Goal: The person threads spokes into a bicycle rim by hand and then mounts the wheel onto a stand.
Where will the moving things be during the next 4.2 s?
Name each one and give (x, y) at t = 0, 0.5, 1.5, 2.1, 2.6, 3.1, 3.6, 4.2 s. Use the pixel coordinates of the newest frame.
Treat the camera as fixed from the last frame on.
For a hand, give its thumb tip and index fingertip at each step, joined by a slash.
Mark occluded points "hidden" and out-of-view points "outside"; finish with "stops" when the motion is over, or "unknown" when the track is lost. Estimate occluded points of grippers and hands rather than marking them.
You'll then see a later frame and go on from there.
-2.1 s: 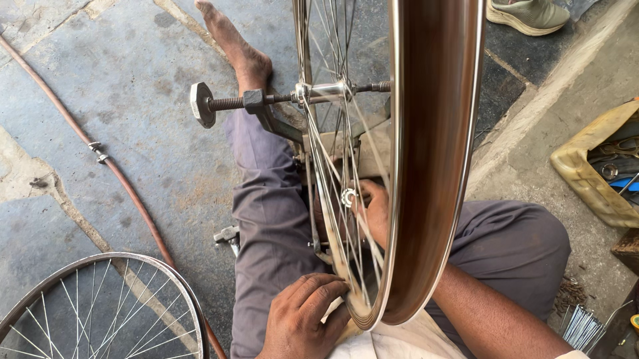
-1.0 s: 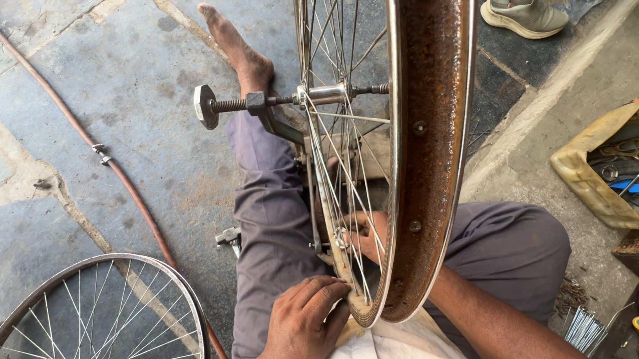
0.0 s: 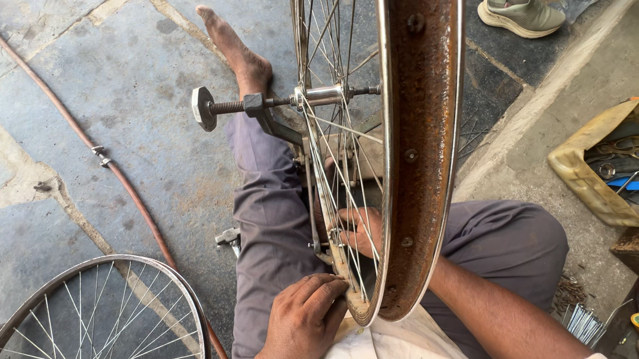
small round metal spoke wrench: (335, 236) (347, 233) (337, 231) (335, 234) (345, 202) (333, 235) (335, 240) (332, 232)
left hand: (345, 301)/(343, 285) (355, 311)/(344, 294) (346, 302)/(341, 284) (348, 303)/(342, 285) (346, 298)/(340, 281) (339, 292)/(339, 275) stops
right hand: (335, 238)/(330, 229) (342, 226)/(344, 217) (341, 230)/(339, 221) (348, 235)/(329, 234) (345, 199)/(346, 189) (343, 236)/(325, 235) (341, 244)/(322, 236) (327, 246)/(333, 232)

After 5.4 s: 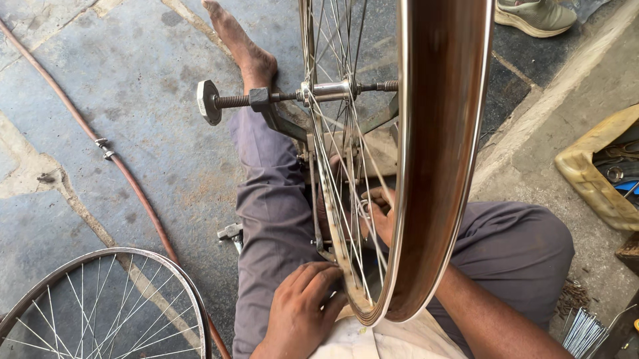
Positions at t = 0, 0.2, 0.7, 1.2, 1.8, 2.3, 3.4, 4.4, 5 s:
rusty spoked bicycle wheel: (409, 149) (413, 148) (421, 149) (426, 150) (421, 150) stops
small round metal spoke wrench: (363, 206) (369, 207) (368, 208) (367, 210) (367, 210) (365, 211) (366, 210) (356, 218) (341, 231)
left hand: (344, 295)/(337, 273) (338, 282)/(336, 264) (364, 333)/(340, 308) (363, 317)/(345, 296) (362, 317)/(347, 298) (361, 315)/(347, 299) (362, 318)/(348, 301) (348, 305)/(345, 287) (349, 308)/(347, 292)
right hand: (368, 202)/(368, 196) (373, 205)/(377, 195) (367, 202)/(366, 194) (370, 204)/(368, 196) (364, 213)/(365, 202) (365, 206)/(365, 199) (367, 209)/(364, 203) (358, 215)/(358, 205) (343, 227)/(339, 215)

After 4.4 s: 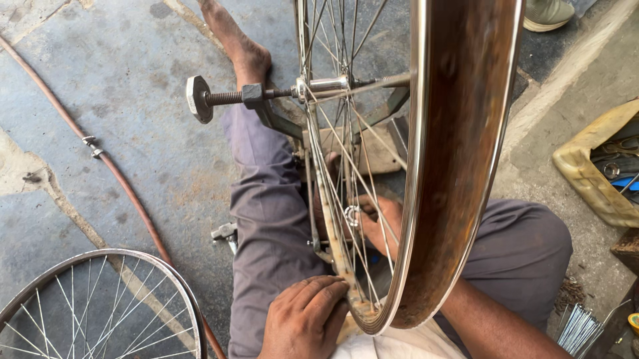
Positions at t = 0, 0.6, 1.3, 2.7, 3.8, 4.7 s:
small round metal spoke wrench: (352, 215) (338, 229) (335, 230) (338, 226) (336, 209) (329, 217)
right hand: (354, 213)/(355, 202) (340, 225)/(335, 213) (337, 231)/(333, 220) (338, 223)/(343, 213) (331, 223)/(340, 207) (333, 225)/(332, 207)

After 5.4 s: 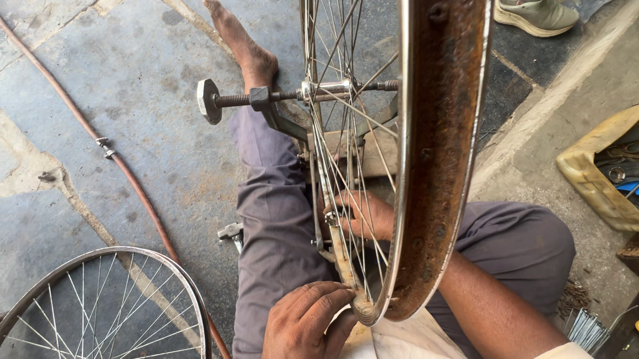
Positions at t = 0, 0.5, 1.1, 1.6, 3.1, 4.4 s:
small round metal spoke wrench: (332, 217) (332, 219) (332, 210) (337, 219) (353, 201) (352, 200)
left hand: (357, 315)/(348, 296) (359, 319)/(349, 300) (361, 318)/(348, 300) (362, 314)/(350, 299) (333, 291)/(327, 257) (350, 300)/(345, 282)
right hand: (331, 226)/(327, 210) (330, 219)/(324, 214) (338, 211)/(331, 201) (336, 223)/(337, 208) (357, 199)/(349, 192) (347, 193)/(349, 178)

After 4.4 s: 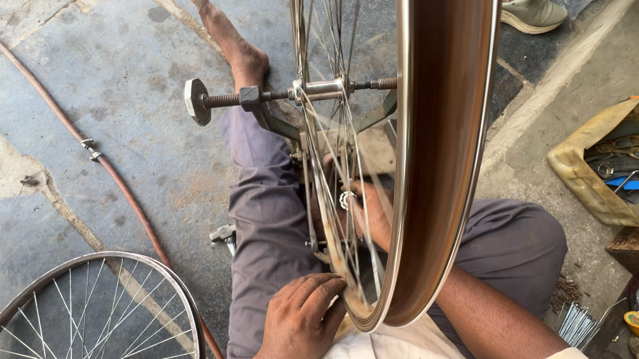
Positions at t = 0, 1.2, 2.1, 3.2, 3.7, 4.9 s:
small round metal spoke wrench: (346, 199) (347, 200) (335, 213) (330, 223) (331, 215) (330, 230)
right hand: (341, 192)/(343, 177) (350, 204)/(348, 194) (335, 225)/(334, 215) (336, 226)/(330, 216) (333, 218)/(327, 201) (332, 241)/(324, 225)

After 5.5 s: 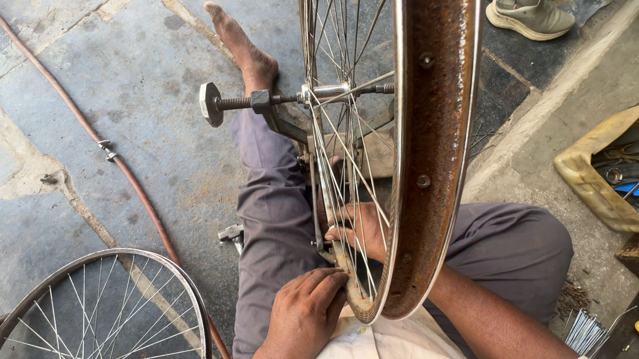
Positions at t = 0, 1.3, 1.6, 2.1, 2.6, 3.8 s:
small round metal spoke wrench: (334, 225) (347, 209) (348, 209) (349, 208) (348, 209) (344, 232)
right hand: (327, 238)/(334, 224) (348, 205)/(347, 195) (347, 201)/(347, 191) (348, 208)/(345, 195) (351, 200)/(350, 190) (343, 229)/(342, 220)

